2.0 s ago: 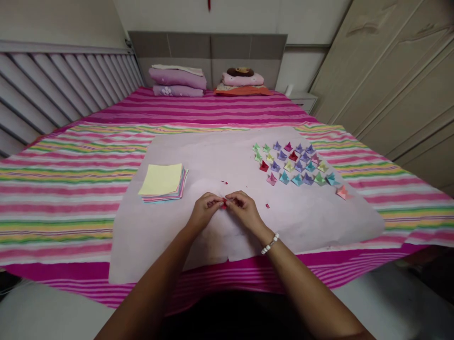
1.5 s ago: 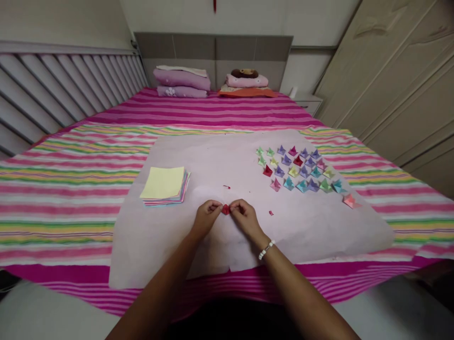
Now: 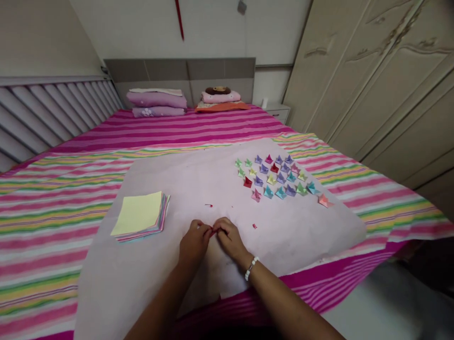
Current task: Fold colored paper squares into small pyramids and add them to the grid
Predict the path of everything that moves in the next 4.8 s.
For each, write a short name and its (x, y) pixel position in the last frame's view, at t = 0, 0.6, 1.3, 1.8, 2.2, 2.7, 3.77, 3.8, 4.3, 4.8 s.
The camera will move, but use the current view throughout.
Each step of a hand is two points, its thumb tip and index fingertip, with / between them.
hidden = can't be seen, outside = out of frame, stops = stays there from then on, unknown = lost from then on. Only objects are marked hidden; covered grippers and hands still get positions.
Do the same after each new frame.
red folded paper pyramid: (214, 230) (211, 231) (214, 230) (234, 234) (310, 203) (312, 201) (309, 202) (306, 202) (239, 229) (231, 234)
left hand: (208, 229)/(212, 230) (209, 232)/(212, 228) (212, 232)/(216, 233) (227, 237)/(228, 223) (217, 244)/(219, 235) (217, 248)/(221, 242) (220, 246)/(224, 241) (221, 245)/(225, 239) (235, 228)/(230, 218) (225, 236)/(226, 221)
right hand: (220, 232)/(214, 233) (221, 235)/(210, 230) (222, 235)/(215, 237) (245, 238)/(241, 242) (316, 211)/(311, 209) (321, 206)/(315, 204) (316, 207)/(310, 206) (315, 208)/(308, 206) (251, 240)/(240, 236) (242, 243)/(230, 239)

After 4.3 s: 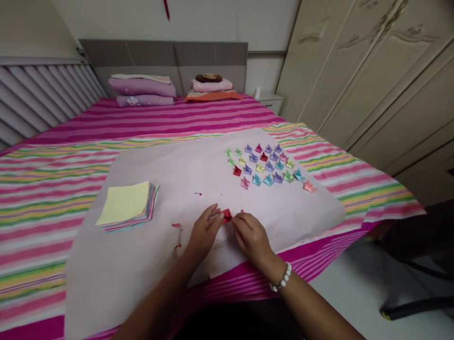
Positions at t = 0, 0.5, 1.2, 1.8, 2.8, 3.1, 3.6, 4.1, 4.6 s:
red folded paper pyramid: (226, 215) (218, 221) (219, 216) (217, 215) (219, 215) (222, 216) (222, 215) (224, 210) (298, 186)
left hand: (223, 214)/(218, 205) (213, 222)/(215, 208) (214, 218)/(220, 214) (211, 217)/(219, 215) (216, 217)/(217, 217) (216, 216)/(223, 218) (217, 214)/(222, 218) (220, 213)/(223, 205) (209, 226)/(211, 219)
right hand: (237, 224)/(227, 221) (229, 228)/(218, 225) (223, 219)/(221, 220) (221, 215)/(219, 219) (225, 220)/(220, 217) (227, 220)/(219, 220) (226, 220)/(221, 219) (233, 217)/(227, 219) (305, 193)/(298, 190)

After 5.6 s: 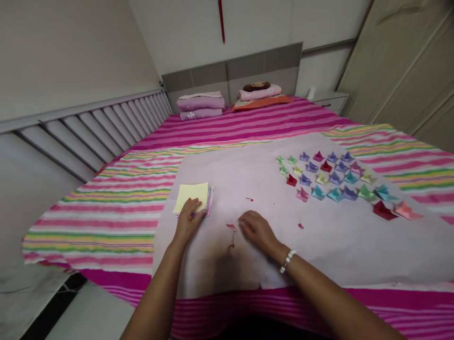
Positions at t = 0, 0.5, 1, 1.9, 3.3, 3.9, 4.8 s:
yellow paper square: (192, 196) (192, 198) (189, 195) (252, 224) (256, 237) (263, 243) (248, 227)
left hand: (204, 209)/(202, 203) (205, 209)/(203, 203) (192, 202)/(196, 204) (227, 226)/(222, 213) (248, 234)/(255, 223) (261, 246)/(262, 255) (246, 224)/(252, 224)
right hand: (243, 222)/(239, 225) (240, 223)/(237, 227) (239, 223)/(237, 226) (264, 217)/(254, 218) (252, 225)/(250, 236) (260, 215)/(263, 221) (262, 235)/(257, 221)

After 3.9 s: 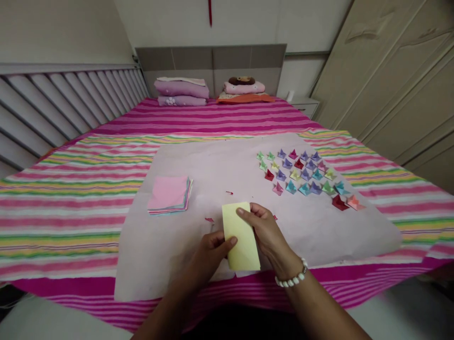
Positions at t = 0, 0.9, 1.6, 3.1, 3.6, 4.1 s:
yellow paper square: (240, 236) (226, 221) (218, 214) (233, 231) (231, 236) (229, 236)
left hand: (238, 238)/(239, 247) (224, 218)/(230, 218) (220, 219)/(225, 216) (229, 230)/(229, 219) (224, 227)/(226, 231) (225, 226)/(228, 242)
right hand: (239, 208)/(241, 214) (239, 228)/(235, 214) (238, 235)/(234, 233) (231, 230)/(229, 226) (227, 227)/(236, 233) (234, 222)/(233, 232)

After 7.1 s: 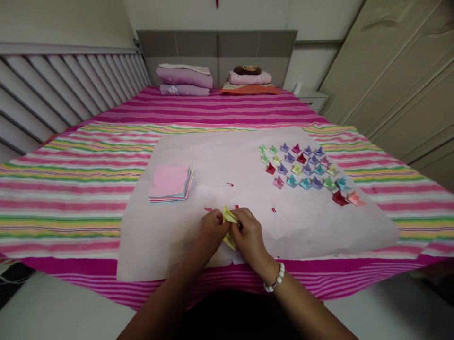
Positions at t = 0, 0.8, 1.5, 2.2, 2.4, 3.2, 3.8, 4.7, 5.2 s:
yellow paper square: (229, 225) (232, 222) (235, 202) (234, 203) (233, 204) (230, 207) (233, 212) stops
left hand: (228, 222)/(223, 225) (228, 212)/(235, 214) (235, 207)/(231, 213) (227, 213)/(220, 187) (226, 215)/(221, 192) (227, 214)/(227, 211) (225, 217)/(232, 215) (235, 222)/(227, 194) (229, 218)/(232, 219)
right hand: (238, 222)/(227, 215) (235, 218)/(233, 215) (230, 216)/(232, 218) (229, 219)/(230, 222) (228, 220)/(230, 222) (227, 222)/(227, 223) (238, 214)/(238, 214) (235, 214)/(239, 220) (239, 211)/(241, 212)

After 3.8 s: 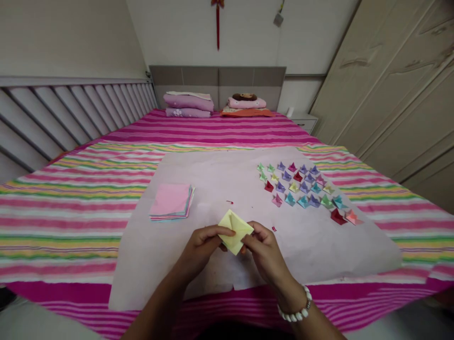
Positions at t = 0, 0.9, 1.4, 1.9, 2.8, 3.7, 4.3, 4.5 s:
yellow paper square: (234, 231) (232, 233) (236, 232) (233, 230) (234, 240) (231, 236) (235, 240) (236, 238)
left hand: (226, 236)/(233, 235) (235, 242)/(227, 213) (230, 238)/(233, 238) (229, 239)/(232, 228) (233, 241)/(239, 237) (233, 237)/(227, 243) (228, 235)/(225, 241) (224, 228)/(225, 235)
right hand: (239, 234)/(239, 233) (236, 233)/(240, 239) (239, 231)/(241, 232) (239, 240)/(238, 231) (237, 241)/(235, 242) (245, 236)/(241, 225) (235, 237)/(239, 239) (236, 234)/(239, 236)

